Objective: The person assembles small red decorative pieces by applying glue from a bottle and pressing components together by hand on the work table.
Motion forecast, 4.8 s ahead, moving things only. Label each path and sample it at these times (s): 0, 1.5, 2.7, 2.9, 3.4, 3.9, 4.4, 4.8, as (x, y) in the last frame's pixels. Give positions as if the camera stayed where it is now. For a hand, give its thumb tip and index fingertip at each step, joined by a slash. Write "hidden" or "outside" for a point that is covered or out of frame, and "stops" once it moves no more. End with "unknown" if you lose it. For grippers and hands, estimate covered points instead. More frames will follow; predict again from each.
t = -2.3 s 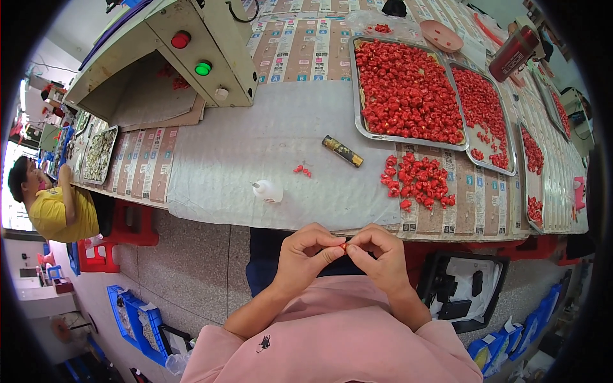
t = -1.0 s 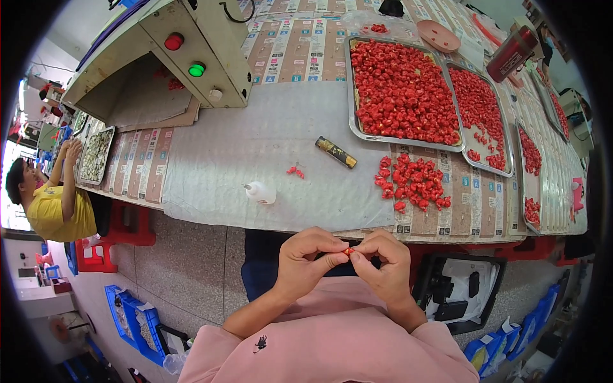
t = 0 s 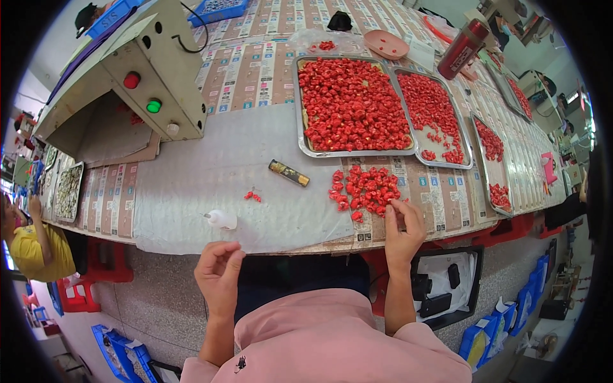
white glue bottle: (222, 219) (251, 218) (249, 213) (259, 211) (273, 215) (293, 243) (310, 255) (315, 261)
small red decorative piece: hidden hidden hidden (200, 197) (209, 196) (236, 233) (260, 250) (266, 249)
left hand: (242, 255)/(238, 248) (147, 118)/(134, 109) (207, 183)/(208, 171) (213, 195)/(213, 174) (209, 203)/(205, 192) (237, 239)/(235, 226) (257, 255)/(258, 240) (262, 255)/(262, 240)
right hand: (391, 209)/(396, 202) (260, 226)/(264, 207) (258, 220)/(257, 202) (263, 217)/(264, 200) (276, 221)/(276, 201) (300, 243)/(295, 222) (308, 263)/(327, 234) (313, 270)/(331, 243)

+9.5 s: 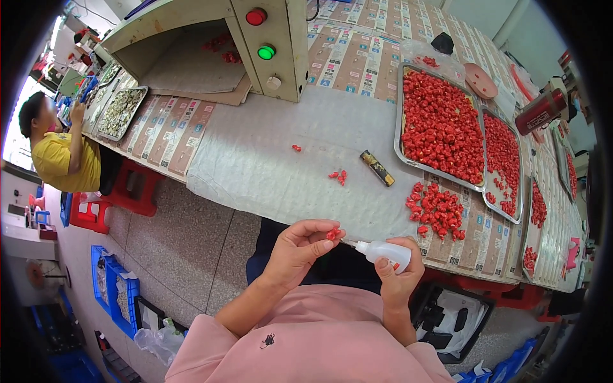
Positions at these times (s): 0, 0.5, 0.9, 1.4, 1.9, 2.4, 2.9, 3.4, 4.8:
white glue bottle: (386, 256) (385, 257) (383, 257) (386, 256) (345, 213) (303, 191) stops
small red decorative piece: (333, 234) (332, 233) (331, 233) (329, 233) (314, 236) (308, 245) (319, 246) (317, 244) (332, 249)
tiny red component: hidden hidden hidden hidden hidden hidden hidden (341, 177) (335, 249)
left hand: (330, 245)/(330, 226) (331, 246)/(330, 224) (330, 246)/(326, 227) (330, 246)/(325, 228) (308, 244)/(313, 228) (294, 246)/(308, 236) (307, 246)/(320, 236) (307, 244)/(321, 234) (328, 253)/(335, 241)
right hand: (377, 259)/(389, 245) (375, 262)/(388, 246) (372, 262)/(385, 246) (375, 259)/(389, 244) (339, 217)/(354, 200) (302, 203)/(311, 180) (344, 186)/(344, 178) (345, 184)/(348, 178) (342, 252)/(343, 245)

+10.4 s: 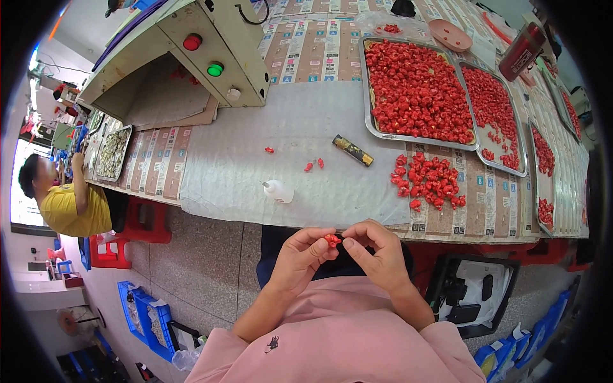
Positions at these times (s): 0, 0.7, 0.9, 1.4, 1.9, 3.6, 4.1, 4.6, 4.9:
small red decorative piece: (331, 240) (335, 242) (334, 243) (337, 246) (339, 245) (353, 241) (355, 242) (364, 237) (399, 213)
tiny red component: (336, 240) (338, 242) (337, 243) (341, 245) (342, 245) (356, 240) (358, 242) (367, 240) (401, 217)
left hand: (322, 243)/(330, 231) (331, 249)/(331, 235) (331, 250)/(331, 237) (330, 254)/(330, 239) (336, 253)/(337, 239) (346, 249)/(349, 235) (350, 250)/(352, 239) (357, 248)/(358, 235) (358, 244)/(360, 222)

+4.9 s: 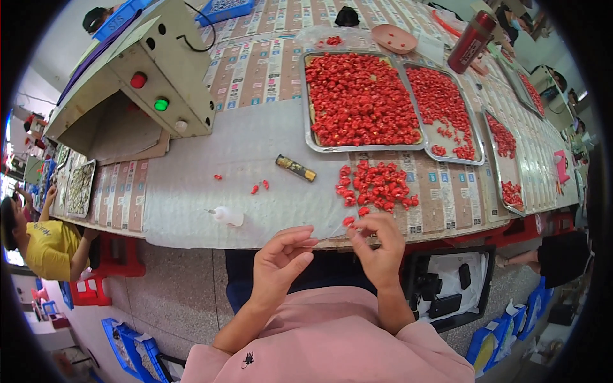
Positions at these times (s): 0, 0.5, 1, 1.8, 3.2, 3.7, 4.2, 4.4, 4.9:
white glue bottle: (228, 216) (228, 216) (228, 216) (247, 214) (280, 234) (323, 248) (334, 255) (330, 255) (328, 254)
small red decorative piece: hidden hidden hidden hidden (242, 229) (268, 243) (275, 245) (268, 247) (265, 250)
left hand: (311, 257)/(310, 236) (288, 260)/(289, 246) (215, 236)/(213, 228) (156, 139)/(154, 130) (227, 230)/(240, 217) (257, 245)/(266, 231) (268, 249)/(275, 232) (261, 256)/(267, 236) (254, 251)/(263, 238)
right hand: (351, 233)/(358, 225) (390, 198)/(396, 191) (265, 233)/(267, 206) (249, 221)/(254, 202) (282, 239)/(277, 217) (313, 257)/(325, 226) (317, 266)/(340, 242) (311, 267)/(327, 245) (309, 266)/(322, 241)

